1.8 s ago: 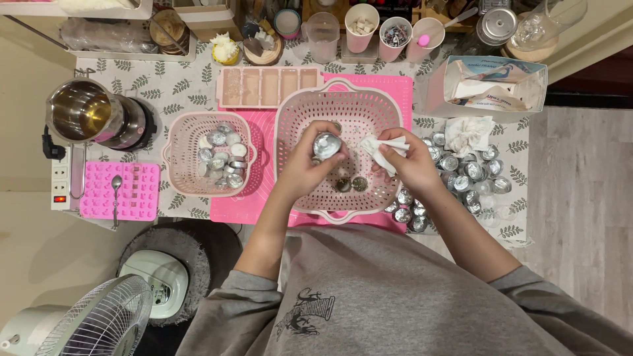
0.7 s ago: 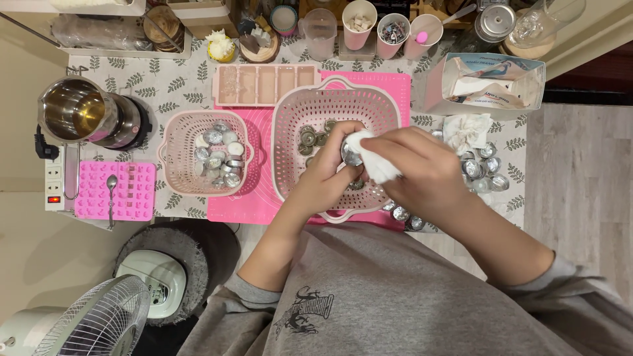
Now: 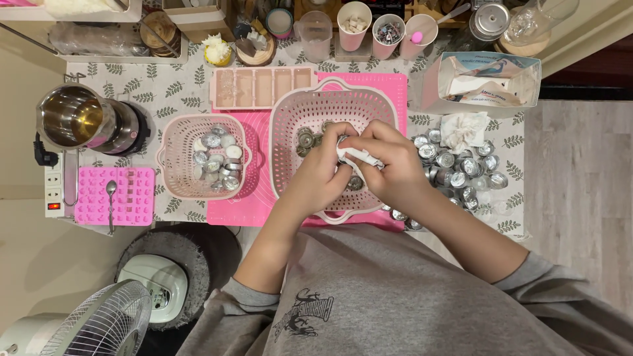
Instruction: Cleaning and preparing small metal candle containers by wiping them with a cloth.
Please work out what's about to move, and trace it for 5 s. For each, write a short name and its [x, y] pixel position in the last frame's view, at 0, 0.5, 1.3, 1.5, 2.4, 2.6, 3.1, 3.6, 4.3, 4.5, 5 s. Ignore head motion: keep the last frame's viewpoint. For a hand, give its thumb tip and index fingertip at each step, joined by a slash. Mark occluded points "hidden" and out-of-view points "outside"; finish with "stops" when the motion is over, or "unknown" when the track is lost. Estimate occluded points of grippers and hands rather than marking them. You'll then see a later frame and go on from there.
small silver tealight tin: [343, 150] [341, 148] [338, 144] [345, 154] [351, 147] [347, 149] [331, 149] [335, 148] [394, 150] [432, 161] [450, 162]
white wiping tissue: [360, 156] [355, 163] [390, 153] [401, 153] [365, 168] [361, 175] [394, 159] [397, 153] [470, 160] [510, 181] [530, 213]
left hand: [346, 164]/[349, 130] [355, 160]/[355, 142] [352, 158]/[348, 129] [364, 165]/[358, 136] [344, 155]/[353, 137] [341, 154]/[349, 140] [352, 161]/[339, 133] [335, 160]/[344, 132] [400, 168]/[403, 138] [433, 175]/[438, 150] [442, 175]/[464, 151]
right hand: [355, 160]/[344, 146] [352, 172]/[340, 157] [386, 146]/[375, 143] [399, 143]/[387, 140] [361, 176]/[347, 161] [347, 170]/[340, 169] [389, 147]/[375, 145] [395, 141]/[383, 133] [480, 148]/[469, 138] [522, 169]/[511, 161] [546, 207]/[540, 197]

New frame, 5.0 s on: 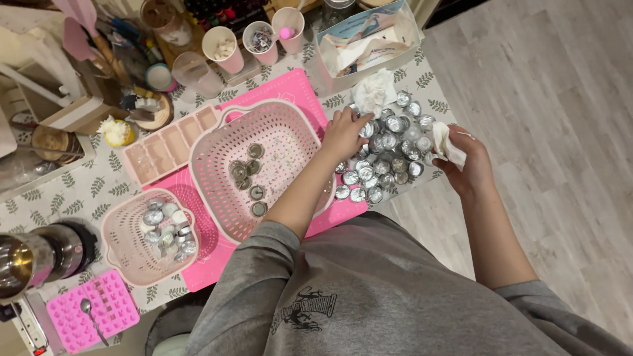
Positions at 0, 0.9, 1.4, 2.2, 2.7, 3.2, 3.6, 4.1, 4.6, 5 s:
white wiping tissue: [447, 144] [335, 148] [227, 200] [181, 235] [172, 224] [180, 229] [170, 239] [181, 241] [175, 242] [181, 235]
left hand: [365, 145]/[372, 115] [319, 159]/[317, 155] [202, 215]/[176, 196] [165, 230]/[163, 220] [148, 235]/[150, 243] [163, 238]/[153, 225] [158, 234]/[157, 231] [166, 237]/[170, 239] [142, 247]/[150, 249] [148, 248]/[147, 246]
right hand: [455, 133]/[449, 126] [344, 141]/[347, 127] [248, 185]/[236, 155] [172, 233]/[166, 222] [166, 221]/[169, 206] [180, 225]/[174, 216] [163, 263]/[138, 233] [183, 250]/[150, 241] [179, 243]/[162, 233] [187, 228]/[190, 221]

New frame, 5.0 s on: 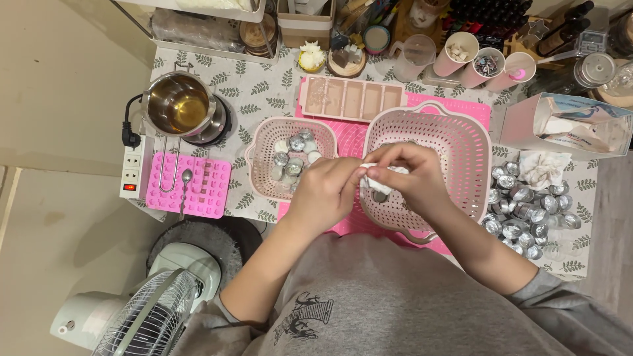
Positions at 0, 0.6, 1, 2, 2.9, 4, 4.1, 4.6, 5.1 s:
white wiping tissue: [380, 177] [355, 187] [345, 199] [348, 171] [345, 157] [384, 168] [394, 168] [432, 173] [468, 179]
small silver tealight tin: [281, 158] [281, 158] [281, 158] [284, 160] [292, 157] [361, 167] [380, 169] [441, 182] [465, 176]
left hand: [361, 170]/[358, 167] [340, 184]/[334, 191] [330, 195]/[327, 187] [289, 163]/[279, 159] [302, 154]/[301, 152] [383, 183]/[375, 160] [400, 186]/[396, 160] [440, 193]/[443, 163] [462, 178]/[459, 162]
right hand: [373, 173]/[380, 169] [346, 192]/[346, 181] [339, 186]/[332, 201] [346, 173]/[340, 174] [345, 157]/[338, 156] [401, 183]/[390, 158] [419, 186]/[402, 161] [470, 195]/[453, 169] [480, 188]/[472, 171]

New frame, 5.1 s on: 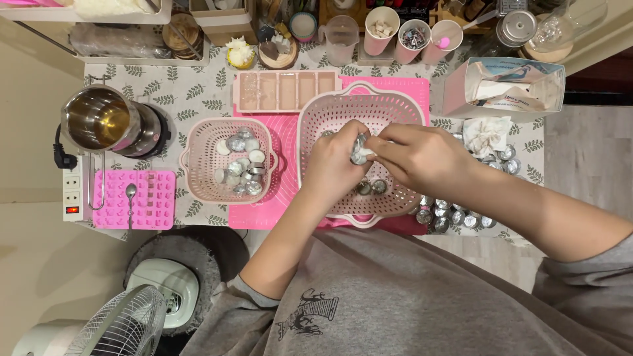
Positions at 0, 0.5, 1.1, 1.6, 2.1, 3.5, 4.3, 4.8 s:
white wiping tissue: [367, 152] [367, 156] [374, 165] [379, 168] [385, 171] [389, 177] [388, 177] [406, 159]
left hand: [373, 152]/[365, 136] [369, 154]/[370, 135] [371, 151]/[364, 128] [376, 120]/[384, 130] [373, 142]/[380, 140] [393, 121]/[407, 104] [378, 161]/[394, 142] [345, 116]/[369, 86]
right hand: [382, 160]/[368, 144] [370, 163]/[378, 160] [365, 154]/[360, 162] [374, 158]/[370, 165] [374, 158]/[376, 168] [382, 166]/[374, 169] [388, 166]/[382, 178] [418, 152]/[398, 151]

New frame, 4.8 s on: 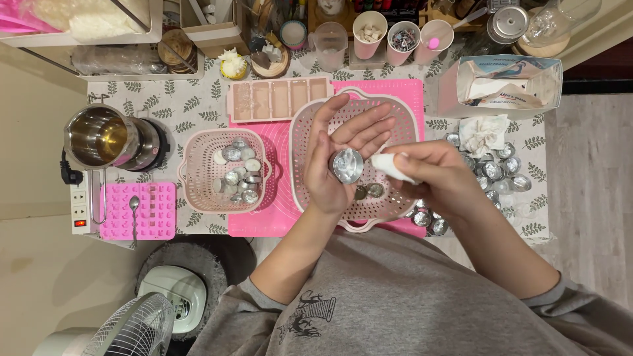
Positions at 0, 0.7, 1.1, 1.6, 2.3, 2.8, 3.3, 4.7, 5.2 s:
white wiping tissue: [392, 166] [368, 157] [371, 145] [382, 137] [377, 160] [376, 159] [387, 162] hidden [363, 173]
small silver tealight tin: [347, 165] [360, 162] [364, 151] [363, 151] [344, 162] [337, 157] [348, 158] [348, 154] [354, 160]
left hand: [322, 129]/[346, 98] [337, 123]/[368, 103] [335, 124]/[368, 110] [366, 159]/[366, 136] [334, 147]/[348, 165] [322, 139]/[346, 156] [332, 140]/[352, 154] [337, 141]/[349, 147] [342, 142]/[355, 148]
right hand: [403, 159]/[384, 159] [372, 164]/[374, 152] [376, 151]/[381, 139] [387, 142]/[390, 131] [375, 155]/[372, 157] [391, 161]/[379, 152] [378, 169]/[382, 159] [351, 172]/[347, 167] [362, 163]/[356, 168]

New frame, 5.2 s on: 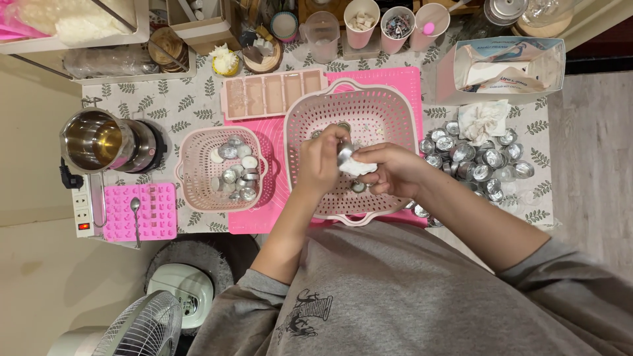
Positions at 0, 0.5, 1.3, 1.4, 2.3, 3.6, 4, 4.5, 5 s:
white wiping tissue: [357, 166] [382, 145] [374, 149] [380, 146] [363, 146] hidden hidden [388, 145] [377, 120]
small silver tealight tin: [345, 154] [327, 150] [341, 153] [352, 157] [346, 157] [347, 153] [355, 146] [331, 140] [353, 147]
left hand: [332, 136]/[346, 142] [310, 128]/[341, 145] [330, 145]/[351, 146] [342, 148]/[361, 150] [326, 135]/[352, 144] [331, 136]/[350, 148] [346, 130]/[352, 140] [318, 120]/[337, 133] [338, 135]/[354, 130]
right hand: [355, 156]/[350, 162] [389, 132]/[381, 134] [376, 150]/[375, 135] [377, 149]/[376, 132] [369, 150]/[371, 141] [353, 175]/[352, 169] [364, 166]/[362, 158] [367, 142]/[368, 138] [390, 123]/[390, 112]

